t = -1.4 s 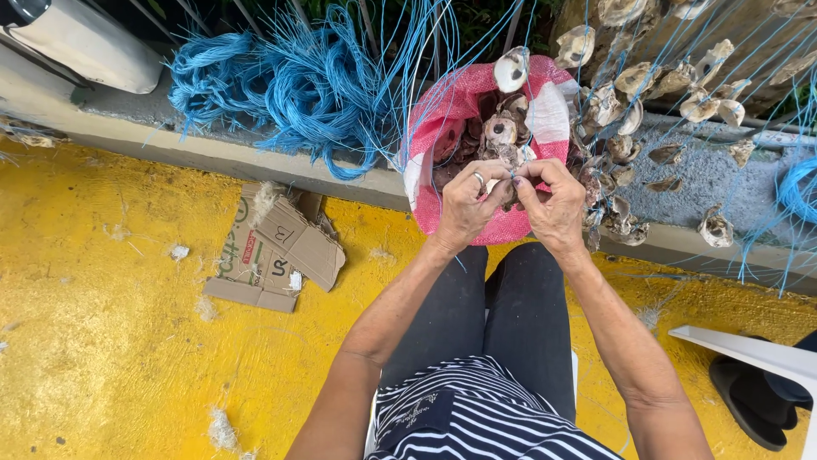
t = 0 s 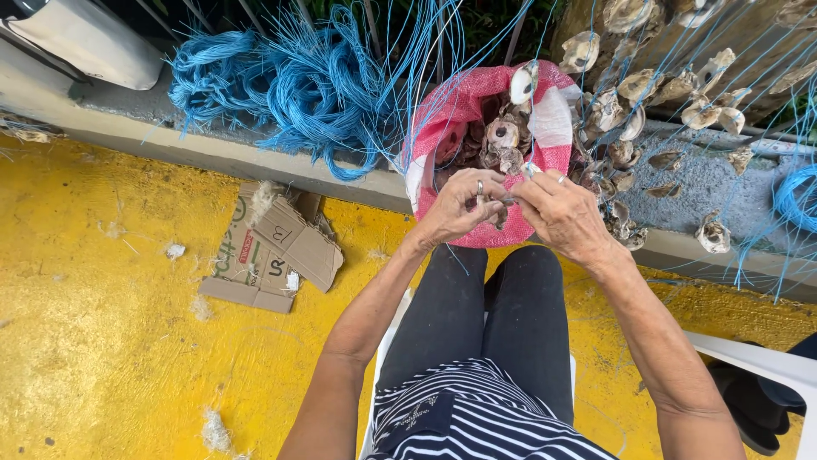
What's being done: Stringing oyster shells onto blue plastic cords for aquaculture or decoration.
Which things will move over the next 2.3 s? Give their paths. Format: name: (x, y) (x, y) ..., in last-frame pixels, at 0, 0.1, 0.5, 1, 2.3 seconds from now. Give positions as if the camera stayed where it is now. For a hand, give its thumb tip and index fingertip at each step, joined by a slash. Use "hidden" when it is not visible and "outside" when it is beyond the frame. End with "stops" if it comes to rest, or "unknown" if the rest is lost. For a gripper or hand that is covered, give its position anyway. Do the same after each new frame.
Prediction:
blue cord strung with oyster shells: (516, 144) (516, 143) (518, 148) (520, 147) (625, 142)
left hand: (495, 205)/(503, 196) (497, 205)/(502, 200) (490, 206)/(493, 200) (486, 215)/(489, 214) (659, 23)/(683, 19)
right hand: (520, 205)/(520, 195) (522, 204)/(521, 191) (526, 216)/(519, 198) (530, 212)/(521, 199) (623, 255)/(614, 245)

